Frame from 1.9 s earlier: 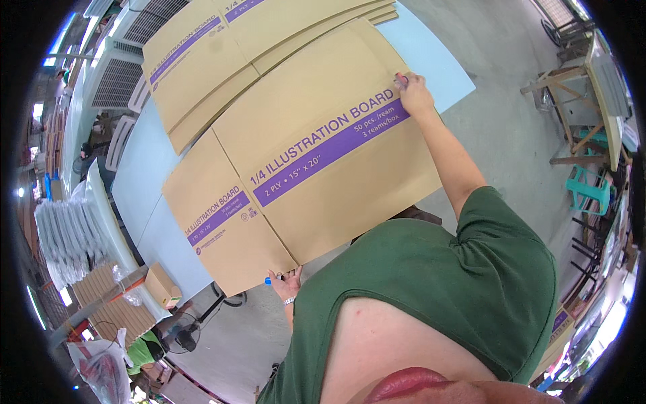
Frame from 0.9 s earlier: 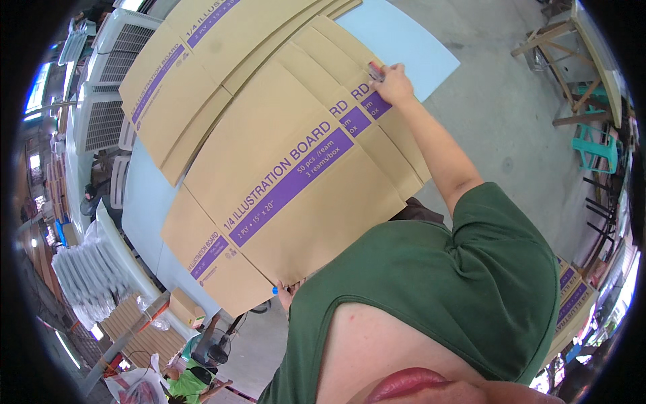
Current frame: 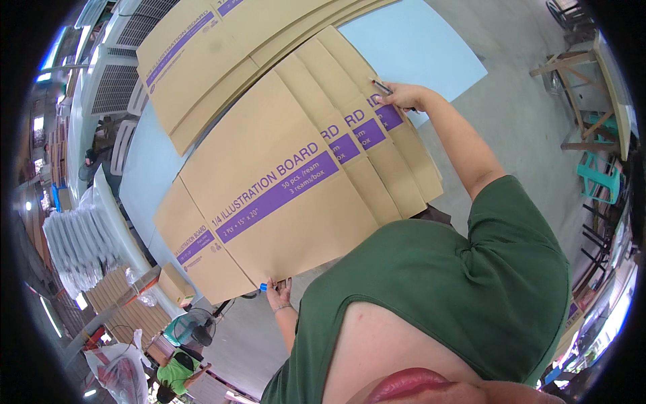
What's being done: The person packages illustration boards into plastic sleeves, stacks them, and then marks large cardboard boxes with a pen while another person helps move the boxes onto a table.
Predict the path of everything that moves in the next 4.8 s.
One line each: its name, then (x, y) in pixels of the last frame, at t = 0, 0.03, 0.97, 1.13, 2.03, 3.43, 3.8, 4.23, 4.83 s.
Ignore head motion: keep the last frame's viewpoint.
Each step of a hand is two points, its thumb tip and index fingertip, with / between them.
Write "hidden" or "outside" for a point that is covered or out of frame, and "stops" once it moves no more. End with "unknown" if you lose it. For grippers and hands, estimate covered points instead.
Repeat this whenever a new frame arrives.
small blue stamp: (263, 287) (265, 287) (257, 247) (300, 185) hidden hidden (318, 166) stops
red and black pens: (382, 88) (379, 90) (378, 71) (308, 169) (302, 109) (341, 70) (331, 107) (315, 91) (313, 93)
left hand: (268, 278)/(271, 278) (268, 277)/(272, 278) (270, 242)/(266, 245) (304, 187)/(293, 183) unknown
right hand: (374, 102)/(375, 91) (372, 102)/(376, 90) (370, 87)/(368, 80) (310, 171)/(303, 157) (309, 117)/(311, 106) (343, 81)/(342, 74) (317, 99)/(313, 120) (306, 109)/(302, 104) (304, 112)/(305, 110)

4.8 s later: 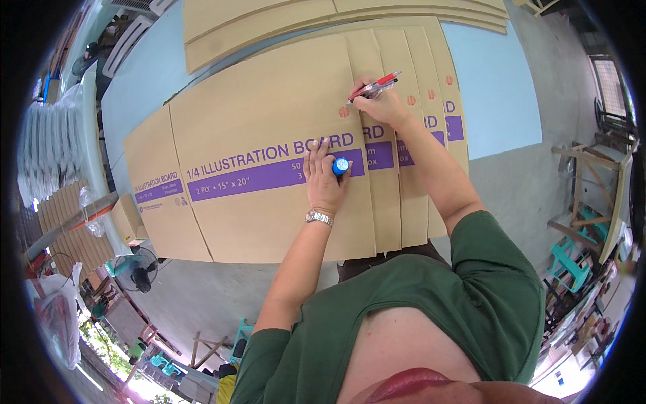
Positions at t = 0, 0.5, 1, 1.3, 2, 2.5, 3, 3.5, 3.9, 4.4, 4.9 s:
red and black pens: (374, 87) (377, 87) (378, 86) (378, 87) (381, 86) (384, 81) (405, 80) (405, 79) stops
right hand: (354, 101)/(356, 99) (355, 98)/(357, 95) (359, 98)/(358, 95) (359, 101)/(359, 98) (359, 97)/(362, 95) (366, 91)/(368, 91) (385, 90)/(386, 87) (386, 89)/(387, 88) stops

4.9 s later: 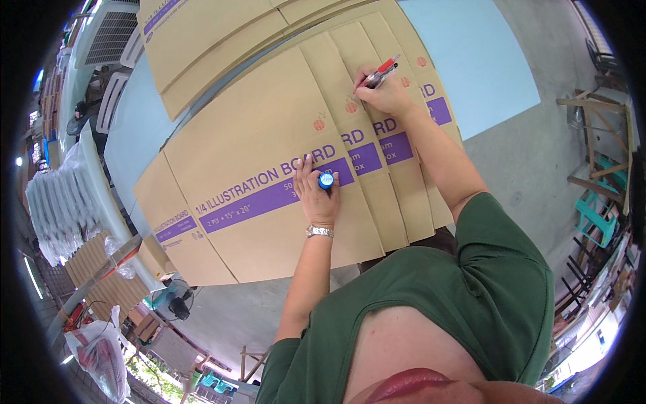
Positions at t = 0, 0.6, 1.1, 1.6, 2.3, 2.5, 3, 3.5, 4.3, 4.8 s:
red and black pens: (376, 75) (378, 75) (403, 71) (406, 69) (411, 70) (411, 70) (413, 70) (414, 70) (431, 60) (433, 59)
right hand: (356, 92)/(360, 89) (360, 87)/(362, 85) (385, 84)/(384, 81) (384, 80)/(387, 79) (392, 80)/(394, 80) (390, 82)/(392, 81) (391, 80)/(393, 79) (392, 77)/(395, 78) (411, 70)/(409, 68) (412, 67)/(411, 64)

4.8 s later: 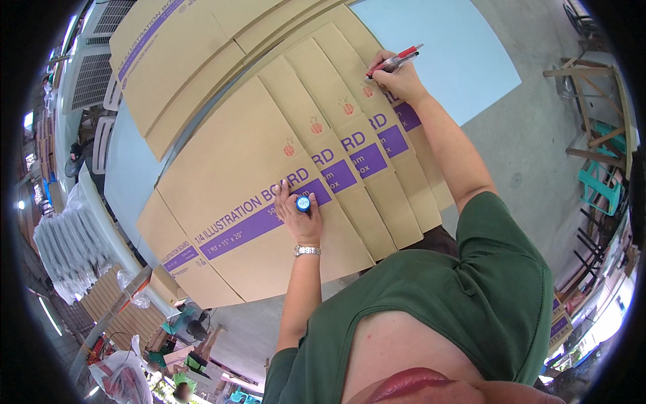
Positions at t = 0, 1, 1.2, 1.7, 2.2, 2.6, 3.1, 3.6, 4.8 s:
red and black pens: (395, 61) (397, 61) (398, 61) (400, 62) (411, 43) (408, 43) (412, 43) stops
right hand: (375, 73)/(373, 71) (377, 74)/(377, 74) (378, 75)/(378, 74) (379, 72)/(379, 70) (389, 54)/(391, 53) (388, 54)/(388, 53) (389, 52)/(390, 51) stops

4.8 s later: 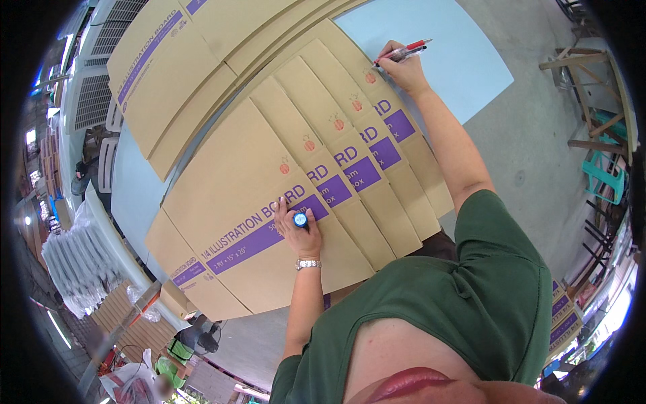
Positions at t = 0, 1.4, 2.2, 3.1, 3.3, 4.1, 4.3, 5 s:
stack of flattened cardboard boxes: (292, 187) (259, 216) (239, 250) (274, 245) (253, 235) (340, 313) stops
small blue stamp: (300, 220) (251, 318) (281, 373) (276, 309) (254, 313) (480, 312) (515, 306) hidden
red and black pens: (403, 53) hidden hidden (455, 311) (514, 309) (529, 293) (525, 298) (521, 308)
bundle of flattened cardboard boxes: hidden (540, 187) (540, 187) (540, 187) (540, 187) (513, 249) (512, 251) (502, 253)
left hand: (309, 209)/(296, 210) (249, 303)/(248, 300) (270, 365)/(261, 360) (282, 300)/(283, 293) (281, 311)/(284, 308) (480, 312)/(481, 311) (515, 308)/(517, 305) (511, 298)/(529, 293)
right hand: (378, 61)/(382, 61) (409, 144)/(433, 143) (383, 117)/(373, 115) (450, 316)/(458, 308) (497, 324)/(502, 322) (521, 295)/(528, 293) (520, 300)/(527, 298) (518, 312)/(522, 302)

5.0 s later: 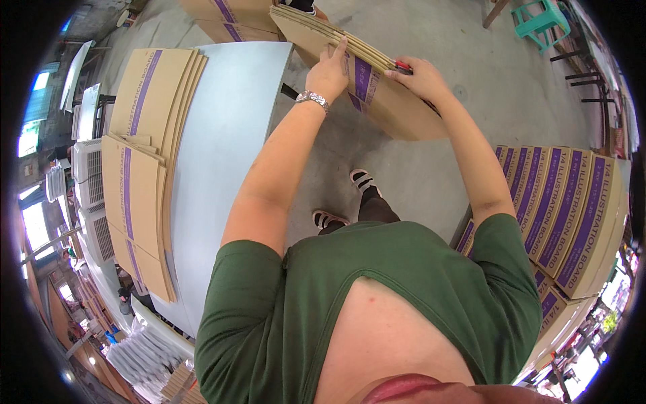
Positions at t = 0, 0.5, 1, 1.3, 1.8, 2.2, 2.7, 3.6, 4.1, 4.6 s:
small blue stamp: hidden hidden hidden hidden hidden hidden hidden hidden (158, 227) (245, 324)
red and black pens: (403, 68) (406, 57) (409, 50) (401, 48) (418, 38) (413, 45) (390, 64) (443, 156) (308, 215) (169, 274)
bundle of flattened cardboard boxes: (361, 79) (355, 86) (352, 90) (356, 85) (364, 81) (362, 80) (351, 87) (403, 87) (320, 90) (257, 196)
flattened cardboard box: hidden hidden hidden hidden (385, 44) (381, 48) (369, 62) (420, 47) stops
left hand: (342, 76)/(343, 38) (334, 75)/(342, 56) (339, 74)/(346, 56) (345, 71)/(357, 36) (344, 66)/(363, 29) (343, 61)/(370, 31) (339, 62)/(346, 47) (411, 55)/(406, 39) (144, 204)/(158, 200) (230, 318)/(240, 318)
right hand: (389, 72)/(401, 64) (391, 60)/(393, 63) (400, 51)/(400, 55) (394, 50)/(399, 38) (407, 41)/(408, 32) (405, 45)/(398, 42) (382, 74)/(388, 51) (445, 137)/(449, 137) outside (173, 273)/(166, 263)

